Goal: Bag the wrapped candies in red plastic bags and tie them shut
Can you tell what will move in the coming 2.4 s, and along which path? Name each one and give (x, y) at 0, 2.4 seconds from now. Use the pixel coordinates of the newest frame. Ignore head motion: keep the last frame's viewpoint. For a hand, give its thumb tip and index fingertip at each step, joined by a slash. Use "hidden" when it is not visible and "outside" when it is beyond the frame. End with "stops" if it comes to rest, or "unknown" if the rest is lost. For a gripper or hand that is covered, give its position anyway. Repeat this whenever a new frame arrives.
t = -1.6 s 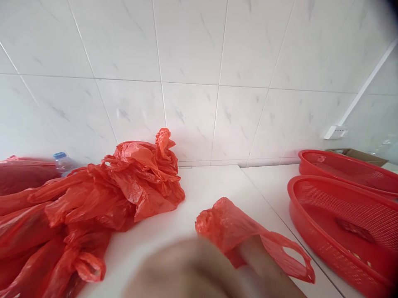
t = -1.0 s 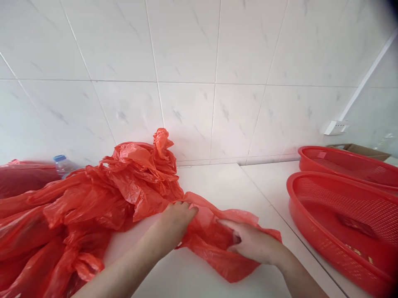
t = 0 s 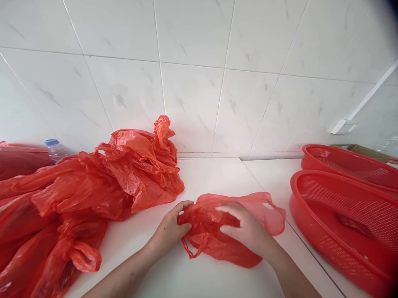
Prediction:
red plastic bag: (227, 229) (229, 242)
left hand: (190, 224)/(195, 204) (189, 213)/(191, 211)
right hand: (226, 222)/(221, 212) (338, 214)/(349, 218)

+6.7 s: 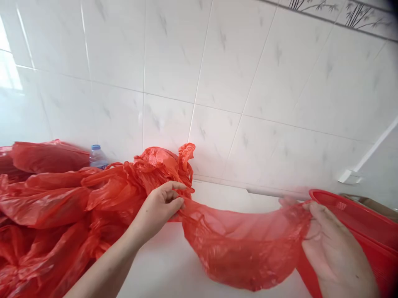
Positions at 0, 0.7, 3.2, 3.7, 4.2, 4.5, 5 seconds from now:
red plastic bag: (243, 247) (218, 233) hidden (59, 204) (45, 197) stops
red plastic bag: (185, 157) (185, 157) (185, 157) (185, 157) (187, 155) (193, 140) (222, 207)
left hand: (183, 198)/(187, 191) (235, 237)/(239, 230) unknown

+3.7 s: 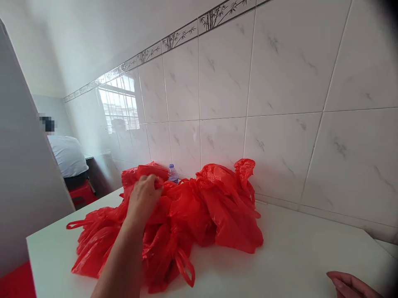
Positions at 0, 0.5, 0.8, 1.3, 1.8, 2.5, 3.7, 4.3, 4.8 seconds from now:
red plastic bag: (244, 172) (245, 171) (250, 153) (311, 248) (300, 246) (284, 264) (288, 289) (321, 290) outside
left hand: (158, 185)/(160, 180) (250, 190)/(253, 186) (258, 172)/(257, 164) (297, 265)/(288, 263) (286, 273)/(279, 250) (282, 258)/(285, 255) (275, 251)/(278, 257) (256, 231)/(263, 242) (285, 254)/(291, 259)

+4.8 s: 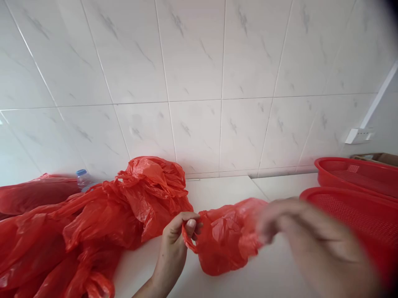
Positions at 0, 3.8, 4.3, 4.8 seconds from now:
red plastic bag: (227, 236) (225, 235) (218, 230) (219, 232)
left hand: (194, 220)/(200, 221) (217, 283)/(217, 279) (215, 279)/(216, 264) (217, 281)/(219, 260)

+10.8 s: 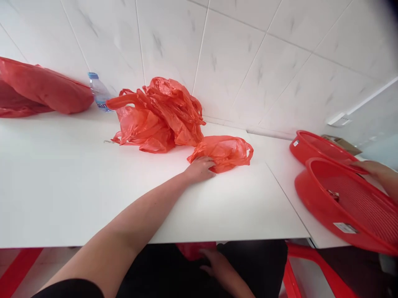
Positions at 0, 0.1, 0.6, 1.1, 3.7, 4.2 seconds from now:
red plastic bag: (223, 153) (222, 152) (228, 151) (220, 149) hidden (223, 164)
right hand: (201, 270)/(197, 253) (202, 272)/(197, 255) (269, 290)/(243, 248) (256, 212)/(250, 204) (306, 193)/(310, 195) unknown

